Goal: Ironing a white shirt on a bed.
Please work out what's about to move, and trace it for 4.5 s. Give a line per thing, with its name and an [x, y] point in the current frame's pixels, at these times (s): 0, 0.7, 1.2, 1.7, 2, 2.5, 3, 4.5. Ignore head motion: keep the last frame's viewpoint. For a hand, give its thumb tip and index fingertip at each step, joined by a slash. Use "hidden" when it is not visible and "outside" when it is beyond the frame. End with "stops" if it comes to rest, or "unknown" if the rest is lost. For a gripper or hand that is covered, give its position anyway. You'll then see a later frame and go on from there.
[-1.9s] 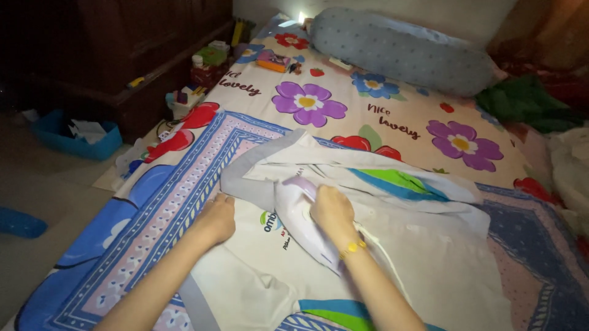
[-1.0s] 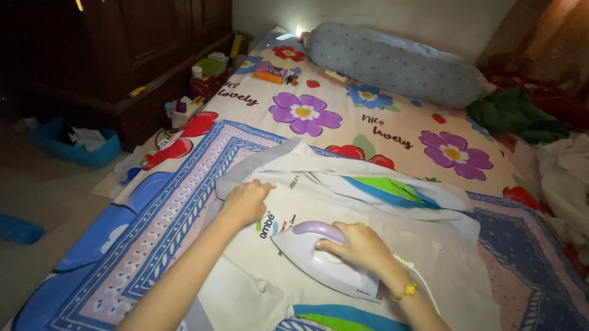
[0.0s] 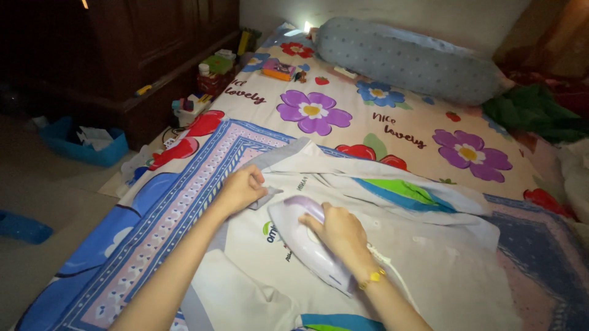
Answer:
white and purple iron: [311, 241] [331, 280] [352, 291] [328, 233] [335, 271] [376, 300] [352, 293] [360, 249]
left hand: [265, 194]/[259, 184] [266, 228]/[261, 197] [270, 230]/[265, 204] [244, 237]/[259, 199] [241, 237]/[258, 199] [240, 236]/[255, 199] [259, 217]/[265, 206] [262, 224]/[262, 193]
right hand: [301, 219]/[323, 218] [325, 267]/[346, 252] [344, 279]/[360, 269] [317, 219]/[341, 214] [324, 256]/[339, 250] [367, 286]/[389, 278] [343, 286]/[365, 267] [350, 228]/[372, 230]

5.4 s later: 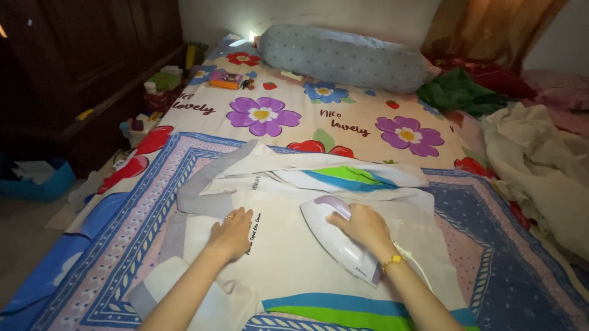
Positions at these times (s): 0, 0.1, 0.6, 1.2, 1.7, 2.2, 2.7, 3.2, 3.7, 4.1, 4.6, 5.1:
white and purple iron: [340, 236] [344, 248] [354, 279] [373, 296] [420, 267] [417, 307] [418, 289] [401, 245] [412, 269] [398, 234] [436, 265] [435, 243]
left hand: [245, 234]/[249, 211] [245, 232]/[248, 211] [245, 233]/[251, 215] [266, 238]/[272, 219] [294, 246]/[293, 227] [306, 245]/[301, 221] [307, 227]/[305, 215] [327, 206]/[327, 197] [328, 215]/[330, 203] [328, 223]/[331, 208] stops
right hand: [328, 220]/[348, 220] [330, 231]/[349, 233] [345, 266]/[368, 254] [366, 283]/[380, 277] [409, 248]/[431, 244] [408, 301]/[420, 286] [411, 278]/[422, 266] [392, 224]/[413, 230] [401, 247]/[422, 254] [391, 213]/[411, 221] [427, 242]/[453, 248] [428, 221]/[451, 230]

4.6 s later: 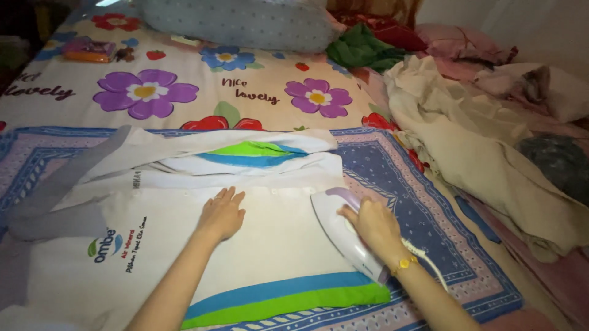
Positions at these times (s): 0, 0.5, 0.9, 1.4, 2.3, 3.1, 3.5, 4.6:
white and purple iron: [348, 232] [347, 210] [366, 236] [343, 203] [368, 215] [339, 278] [314, 233] [317, 230]
left hand: [242, 211]/[242, 193] [243, 210]/[242, 191] [242, 214]/[241, 194] [245, 214]/[243, 194] [239, 217]/[238, 196] [197, 221]/[199, 208] [197, 221]/[199, 210] [219, 204]/[219, 192]
right hand: [337, 212]/[362, 211] [337, 191]/[359, 194] [355, 215]/[375, 213] [332, 183]/[352, 187] [357, 196]/[377, 198] [336, 285]/[345, 265] [304, 232]/[323, 216] [302, 208]/[325, 216]

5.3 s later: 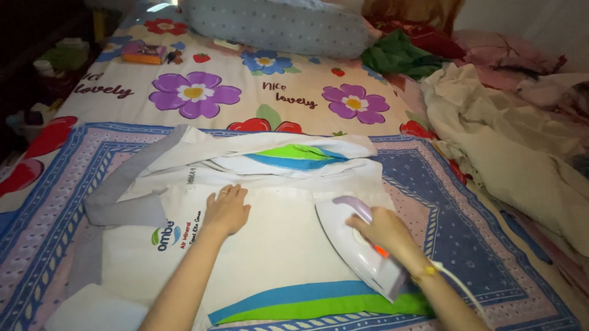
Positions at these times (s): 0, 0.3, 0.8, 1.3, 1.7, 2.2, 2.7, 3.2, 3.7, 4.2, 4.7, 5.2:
white and purple iron: [359, 245] [331, 249] [320, 239] [312, 224] [320, 246] [274, 226] [267, 255] [224, 224] [220, 242] [186, 229] [167, 236] [152, 246]
left hand: [248, 207]/[244, 191] [234, 208]/[232, 191] [219, 213]/[218, 195] [222, 218]/[220, 201] [208, 211]/[206, 199] [179, 202]/[182, 192] [155, 207]/[158, 199] [167, 222]/[163, 208] [131, 197]/[142, 179] [132, 193]/[125, 183] [113, 188]/[109, 185] [81, 233]/[60, 220]
right hand: [348, 220]/[364, 230] [320, 228]/[340, 229] [308, 215]/[331, 228] [305, 200]/[326, 203] [308, 220]/[327, 231] [263, 201]/[286, 201] [254, 238]/[274, 232] [210, 200]/[234, 202] [203, 227]/[228, 218] [168, 217]/[196, 206] [148, 227]/[178, 211] [129, 242]/[161, 225]

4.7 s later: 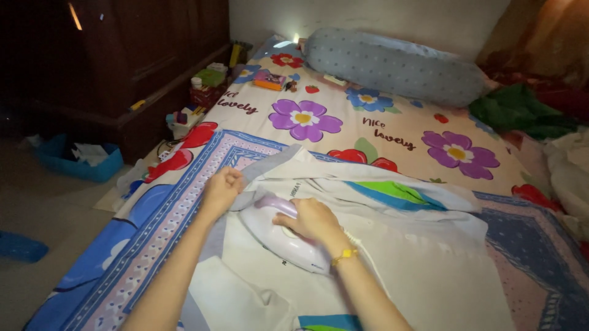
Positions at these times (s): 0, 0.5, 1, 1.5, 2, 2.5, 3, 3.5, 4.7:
white and purple iron: [283, 234] [273, 238] [278, 267] [271, 250] [347, 261] [327, 277] [311, 229] [356, 281] [436, 288]
white shirt with blue and green stripes: [337, 250] [335, 249] [334, 246] [334, 247] [340, 247] [341, 248] [341, 249] [340, 252] [354, 245]
left hand: [243, 183]/[240, 179] [208, 212]/[196, 198] [201, 220]/[198, 205] [204, 208]/[200, 195] [273, 219]/[286, 205] [263, 202]/[266, 193] [262, 201]/[257, 191] [289, 205]/[288, 206] [344, 233]/[344, 216]
right hand: [274, 222]/[294, 214] [260, 230]/[281, 223] [267, 266]/[282, 251] [259, 235]/[281, 227] [336, 241]/[357, 238] [316, 275]/[335, 260] [298, 209]/[323, 207] [347, 276]/[367, 261] [425, 266]/[442, 266]

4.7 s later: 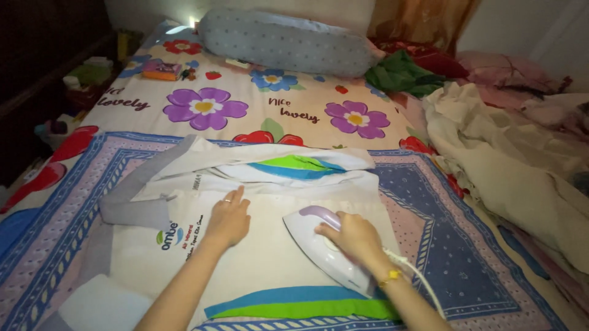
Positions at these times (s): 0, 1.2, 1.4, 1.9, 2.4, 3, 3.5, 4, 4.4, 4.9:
white and purple iron: [328, 247] [352, 228] [354, 233] [390, 245] [395, 228] [367, 241] [367, 260] [346, 272] [319, 223] [295, 249]
left hand: [249, 218]/[247, 201] [270, 222]/[272, 203] [280, 220]/[282, 202] [290, 211]/[289, 195] [301, 217]/[301, 204] [285, 213]/[288, 200] [261, 212]/[262, 201] [232, 211]/[231, 197] [196, 213]/[185, 199] [169, 207]/[164, 192]
right hand: [315, 231]/[333, 227] [344, 205]/[365, 210] [345, 208]/[365, 214] [381, 221]/[404, 223] [388, 204]/[410, 210] [363, 238]/[374, 223] [362, 261]/[372, 246] [340, 270]/[346, 251] [307, 215]/[320, 208] [286, 247]/[303, 229]

